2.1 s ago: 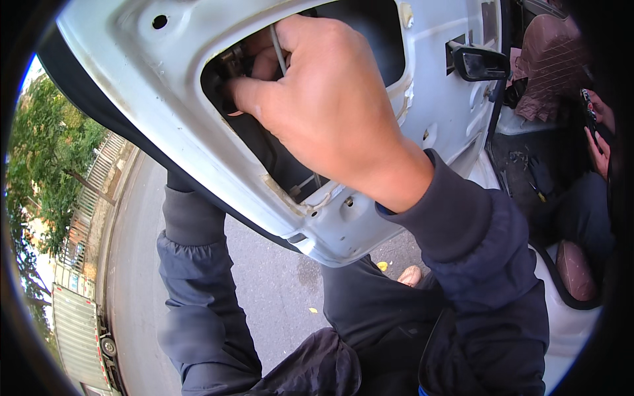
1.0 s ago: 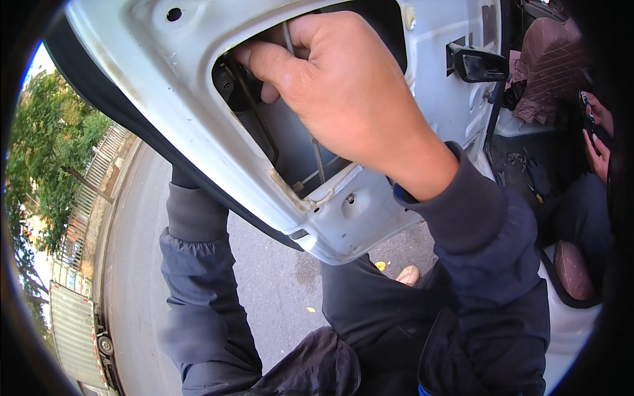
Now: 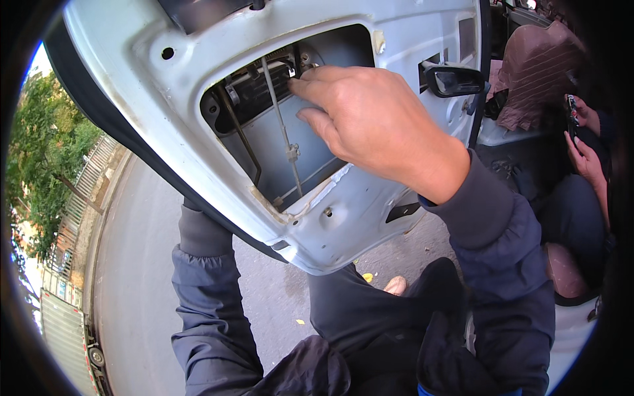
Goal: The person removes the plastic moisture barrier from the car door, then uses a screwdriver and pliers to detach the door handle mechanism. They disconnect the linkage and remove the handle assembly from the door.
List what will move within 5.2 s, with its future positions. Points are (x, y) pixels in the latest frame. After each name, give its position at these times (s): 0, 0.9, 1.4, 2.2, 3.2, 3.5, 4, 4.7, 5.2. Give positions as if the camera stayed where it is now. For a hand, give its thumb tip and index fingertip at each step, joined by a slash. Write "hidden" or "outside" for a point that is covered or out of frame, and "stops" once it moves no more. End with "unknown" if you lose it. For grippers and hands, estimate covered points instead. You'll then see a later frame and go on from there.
red-handled screwdriver: hidden (388, 156) (361, 154) (350, 155) (372, 164) (379, 167) (358, 171) stops
left hand: (185, 129)/(206, 105) (194, 185)/(215, 161) (225, 201)/(243, 180) (238, 200)/(242, 181) (193, 172)/(206, 150) (168, 159)/(184, 138) unknown
right hand: (319, 112)/(311, 95) (299, 90)/(285, 62) (290, 60)/(300, 52) (299, 37)/(295, 39) (305, 84)/(296, 61) (275, 122)/(255, 105) (262, 125)/(232, 92) (265, 119)/(231, 89) (262, 115)/(241, 102)

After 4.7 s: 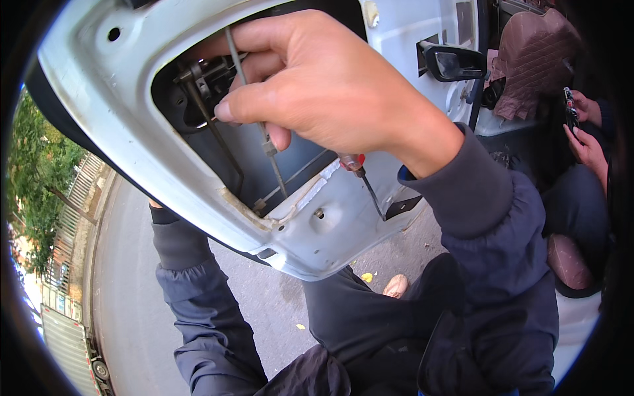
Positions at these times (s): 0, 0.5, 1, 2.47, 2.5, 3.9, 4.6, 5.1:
red-handled screwdriver: (358, 168) (355, 165) (333, 162) (363, 187) (362, 187) hidden (433, 257) (501, 198)
right hand: (240, 108)/(201, 77) (238, 104)/(214, 92) (220, 84)/(221, 83) (235, 108)/(242, 107) (233, 108)/(239, 104) (381, 137)/(375, 119) (465, 238)/(456, 245) (501, 205)/(502, 198)

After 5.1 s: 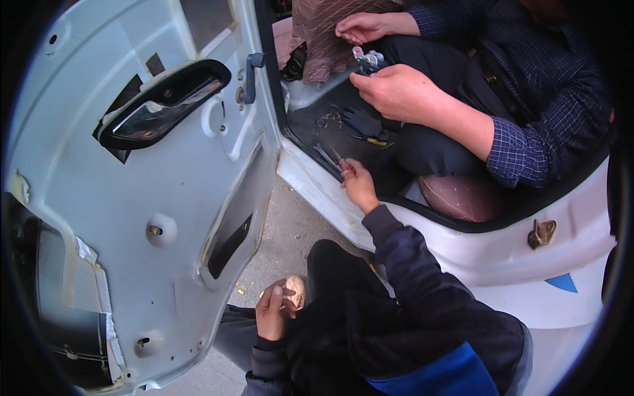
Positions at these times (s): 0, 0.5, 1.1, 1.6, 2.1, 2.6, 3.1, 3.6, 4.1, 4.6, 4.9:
black and chrome door handle assembly: (368, 62) (368, 62) (368, 62) (368, 62) (368, 62) (339, 135) (337, 142) (333, 254) (294, 386) (311, 372) (305, 346)
left hand: (276, 287)/(283, 281) (282, 303)/(286, 296) (284, 311)/(286, 301) (239, 346)/(240, 335) (213, 341)/(220, 336) (223, 357)/(231, 352) (223, 347)/(230, 343) (284, 323)/(281, 314) (288, 316)/(273, 291) (322, 339)/(302, 312) (265, 320)/(252, 300)
right hand: (344, 170)/(343, 162) (337, 179)/(341, 184) (321, 253)/(322, 248) (305, 218)/(305, 203) (349, 150)/(357, 138) (343, 150)/(347, 134) (347, 145)/(348, 142) (330, 230)/(322, 221) (313, 330)/(300, 312) (340, 304)/(314, 292) (331, 299)/(325, 274)

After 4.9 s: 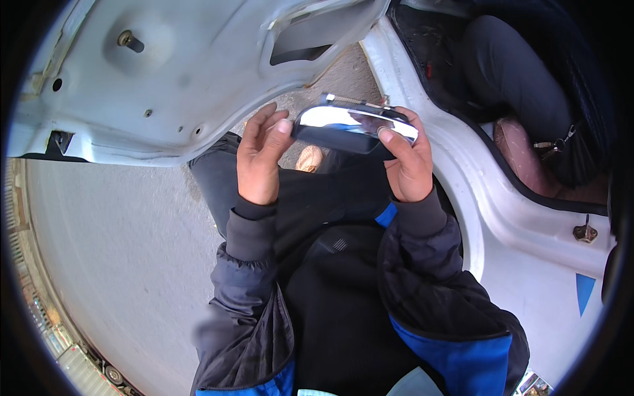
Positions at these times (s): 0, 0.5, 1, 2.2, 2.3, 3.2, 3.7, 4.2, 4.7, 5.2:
black and chrome door handle assembly: (354, 126) (316, 154) (307, 167) (291, 221) (296, 217) (473, 135) (560, 77) (520, 6) (492, 34) hidden
left hand: (288, 123)/(281, 105) (288, 123)/(329, 118) (306, 131)/(344, 132) (282, 227)/(351, 180) (279, 227)/(352, 180) (300, 122)/(358, 148) (253, 142)/(290, 151) (199, 170)/(233, 158) unknown
right hand: (380, 135)/(384, 109) (331, 184)/(335, 143) (350, 149)/(357, 126) (351, 197)/(377, 179) (351, 197)/(377, 181) (350, 169)/(344, 155) (414, 112)/(410, 100) (430, 79)/(415, 77) (440, 55)/(435, 52) (432, 70)/(432, 67)

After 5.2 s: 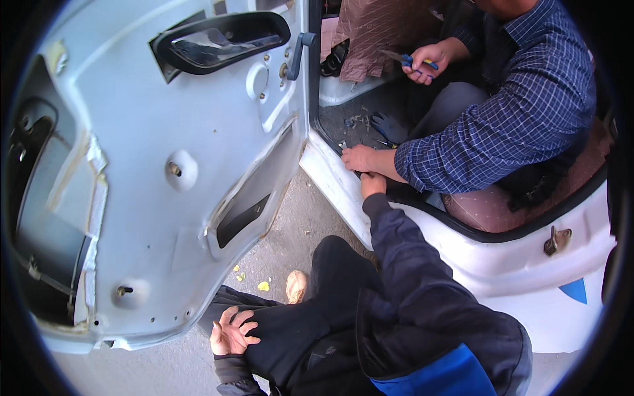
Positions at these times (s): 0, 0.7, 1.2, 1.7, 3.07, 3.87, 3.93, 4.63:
blue and yellow pliers: (409, 60) (409, 60) (387, 92) (343, 157) (109, 261) (91, 237) (91, 237) (88, 228)
left hand: (212, 321)/(233, 306) (218, 303)/(234, 291) (223, 307)/(241, 295) (254, 301)/(263, 287) (110, 317)/(104, 258) (92, 274)/(95, 225) (91, 274)/(94, 225) (90, 257)/(98, 211)
right hand: (357, 171)/(356, 167) (328, 80)/(332, 59) (419, 57)/(418, 45) (322, 154)/(311, 140) (125, 261)/(140, 277) (108, 242)/(120, 262) (106, 240)/(119, 261) (101, 219)/(119, 247)

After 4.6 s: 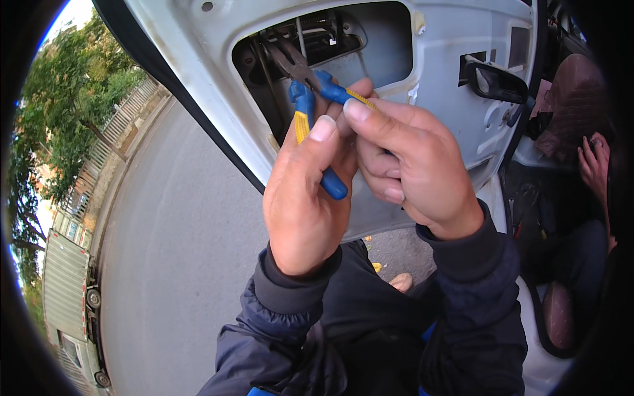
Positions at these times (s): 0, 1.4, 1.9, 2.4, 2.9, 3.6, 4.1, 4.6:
blue and yellow pliers: (312, 92) (306, 118) (300, 99) (299, 90) (298, 94) (298, 89) (297, 86) (296, 82)
left hand: (314, 119)/(350, 84) (288, 158)/(317, 100) (334, 150)/(335, 85) (322, 155)/(329, 83) (333, 151)/(336, 77) (328, 127)/(338, 75) (325, 100)/(349, 78) (317, 76)/(351, 72)
right hand: (361, 94)/(361, 141) (361, 121)/(349, 163) (360, 99)/(339, 148) (359, 94)/(337, 141) (360, 94)/(346, 146) (361, 91)/(346, 135) (360, 89)/(356, 132) (355, 85)/(346, 122)

